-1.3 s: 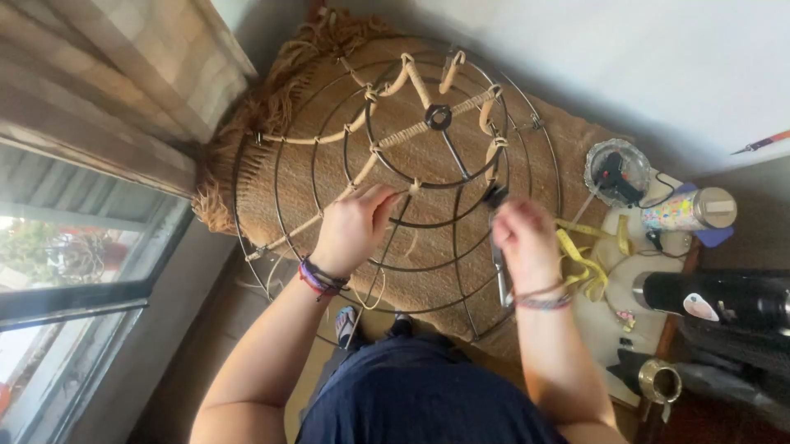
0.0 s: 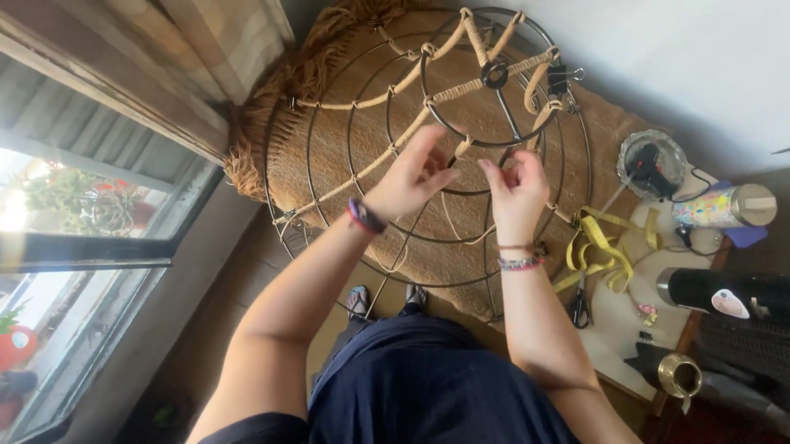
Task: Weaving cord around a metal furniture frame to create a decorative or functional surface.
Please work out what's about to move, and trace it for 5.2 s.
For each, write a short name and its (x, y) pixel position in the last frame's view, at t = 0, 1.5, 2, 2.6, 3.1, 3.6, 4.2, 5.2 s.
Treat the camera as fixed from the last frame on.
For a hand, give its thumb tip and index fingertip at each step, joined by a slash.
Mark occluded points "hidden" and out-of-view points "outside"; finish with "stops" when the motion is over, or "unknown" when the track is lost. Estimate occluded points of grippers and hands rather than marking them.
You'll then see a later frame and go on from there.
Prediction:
tan weaving cord: (426, 222) (430, 233) (417, 249) (412, 229) (424, 231) (403, 232) (390, 224) (421, 251)
left hand: (457, 170)/(455, 129) (419, 163)/(437, 144) (418, 177)/(435, 168) (396, 168)/(411, 140) (451, 161)/(458, 139) (364, 257)/(362, 254) (320, 203)/(320, 178) (389, 154)/(401, 154)
right hand: (484, 157)/(505, 157) (465, 167)/(461, 156) (467, 170)/(462, 161) (480, 164)/(482, 162) (480, 147)/(498, 156) (445, 171)/(437, 166) (451, 172)/(446, 171) (452, 172)/(447, 171)

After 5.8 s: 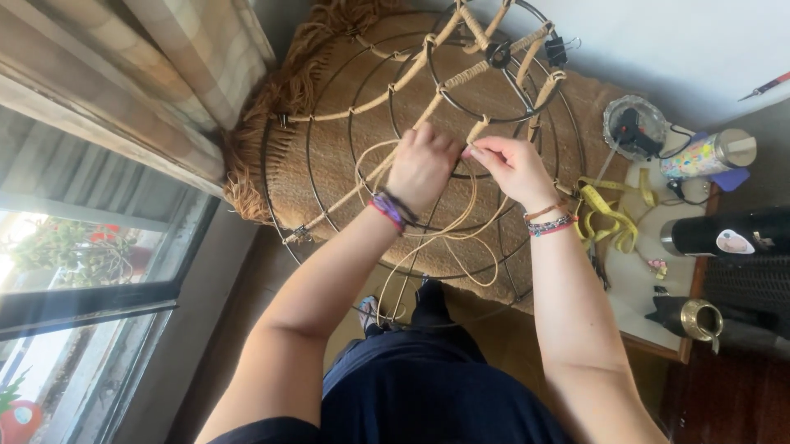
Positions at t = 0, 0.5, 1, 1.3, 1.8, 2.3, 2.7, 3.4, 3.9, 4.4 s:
tan weaving cord: (447, 229) (449, 229) (444, 233) (451, 237) (443, 235) (448, 225) (426, 198) (467, 231) (441, 232) (466, 233)
left hand: (450, 159)/(454, 155) (410, 182)/(429, 142) (346, 190)/(342, 163) (408, 150)/(426, 142) (469, 159)/(472, 115) (464, 147)/(466, 139) (429, 258)/(422, 251) (448, 156)/(460, 143) (367, 250)/(372, 251) (410, 163)/(414, 157)
right hand: (476, 153)/(469, 152) (472, 154)/(470, 152) (472, 151)/(469, 150) (474, 153)/(469, 153) (498, 143)/(506, 138) (494, 143)/(525, 129) (470, 153)/(456, 148) (473, 150)/(467, 147) (476, 156)/(467, 161) (474, 155)/(468, 156)

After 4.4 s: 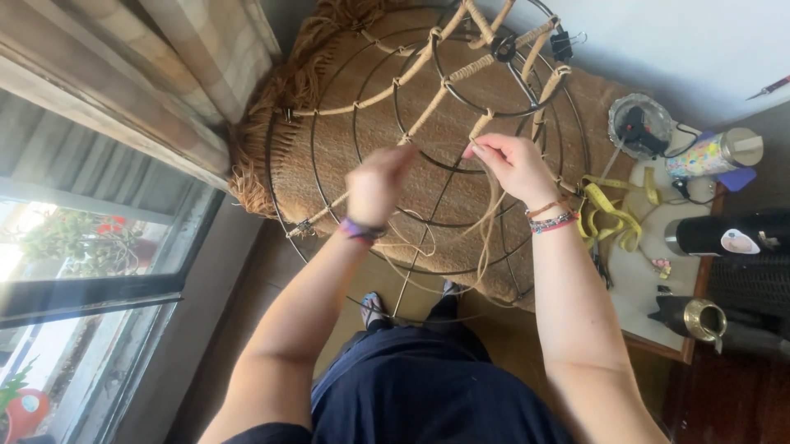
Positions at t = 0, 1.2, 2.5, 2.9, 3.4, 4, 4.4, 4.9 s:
tan weaving cord: (467, 229) (473, 219) (445, 203) (471, 224) (455, 190) (462, 223) (470, 221) (455, 241)
left hand: (412, 159)/(416, 153) (448, 172)/(444, 174) (370, 180)/(369, 185) (416, 184)/(434, 149) (396, 190)/(395, 170) (455, 169)/(460, 147) (418, 175)/(414, 174) (480, 151)/(491, 134)
right hand: (476, 152)/(470, 152) (503, 152)/(511, 152) (475, 148)/(467, 148) (478, 148)/(470, 149) (476, 149)/(469, 149) (474, 146)/(471, 142) (476, 149)/(469, 149) (502, 130)/(527, 126)

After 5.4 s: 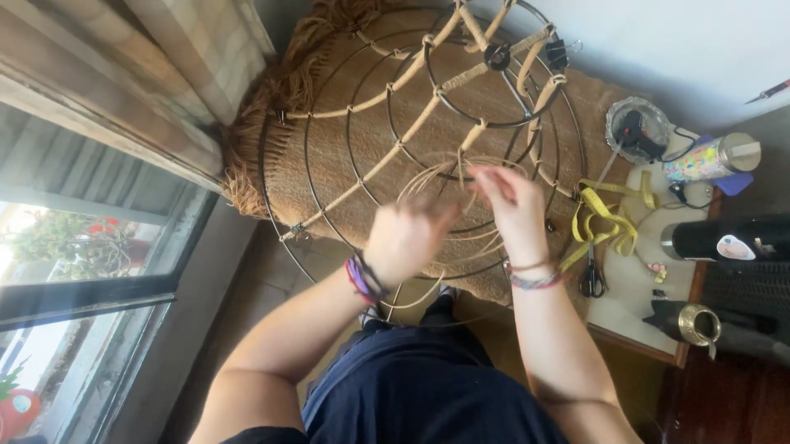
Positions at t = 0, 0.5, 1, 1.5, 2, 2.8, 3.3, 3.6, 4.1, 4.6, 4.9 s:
tan weaving cord: (459, 203) (441, 191) (461, 210) (446, 212) (436, 199) (435, 209) (467, 229) (460, 210) (423, 201) (450, 222) (455, 221)
left hand: (447, 216)/(450, 216) (426, 269)/(424, 281) (435, 147)/(430, 152) (376, 217)/(346, 192) (363, 185)/(367, 196) (342, 192)/(340, 190) (479, 162)/(488, 129) (455, 154)/(469, 118) (443, 289)/(435, 275) (426, 166)/(439, 135) (433, 154)/(438, 152)
right hand: (478, 174)/(473, 169) (464, 157)/(454, 161) (469, 159)/(463, 154) (468, 159)/(460, 159) (468, 157)/(463, 155) (467, 159)/(462, 157) (504, 142)/(525, 131) (483, 128)/(513, 144) (465, 163)/(454, 157) (468, 159)/(464, 154) (472, 158)/(464, 153)

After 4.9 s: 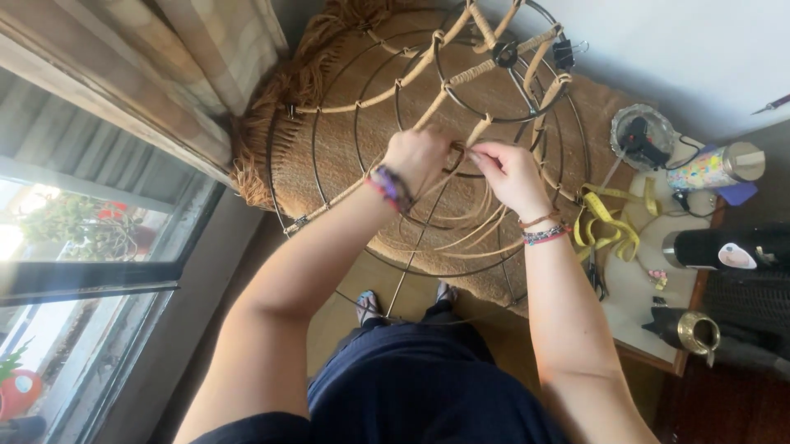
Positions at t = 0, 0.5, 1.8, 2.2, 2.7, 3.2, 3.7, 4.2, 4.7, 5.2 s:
tan weaving cord: (457, 217) (448, 201) (459, 232) (457, 209) (455, 207) (423, 178) (445, 215) (432, 188) (472, 227) (451, 189)
left hand: (438, 151)/(443, 150) (365, 211)/(368, 171) (418, 175)/(430, 152) (358, 197)/(355, 197) (476, 159)/(476, 142) (469, 260)/(466, 248) (427, 170)/(444, 148) (402, 229)/(396, 226) (447, 170)/(451, 158) (372, 241)/(357, 209)
right hand: (475, 155)/(468, 151) (473, 156)/(465, 158) (472, 157)/(468, 156) (500, 158)/(526, 149) (480, 136)/(512, 148) (473, 161)/(458, 151) (469, 157)/(465, 153) stops

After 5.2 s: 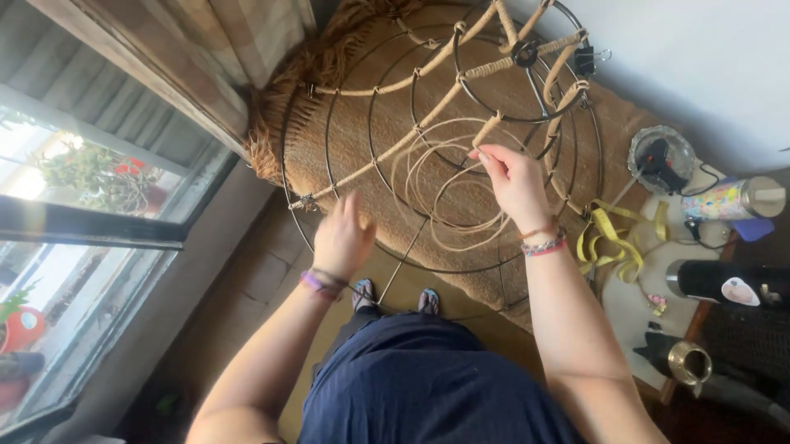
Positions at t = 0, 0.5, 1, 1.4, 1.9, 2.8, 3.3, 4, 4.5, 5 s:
tan weaving cord: (454, 183) (457, 200) (436, 175) (442, 184) (446, 181) (438, 167) (470, 212) (465, 213) (466, 204) (447, 194)
left hand: (370, 225)/(361, 192) (462, 148)/(487, 117) (447, 268)/(438, 259) (425, 190)/(436, 184) (396, 195)/(404, 214) (405, 171)/(404, 166) (463, 165)/(458, 130) (451, 163)/(471, 120) (447, 184)/(446, 182) (428, 245)/(420, 261)
right hand: (478, 157)/(474, 154) (500, 129)/(524, 144) (474, 161)/(467, 151) (476, 156)/(473, 153) (478, 155)/(474, 153) (482, 155)/(478, 155) (499, 155)/(526, 146) (502, 141)/(520, 150) (507, 157)/(523, 156) (480, 172)/(472, 168)

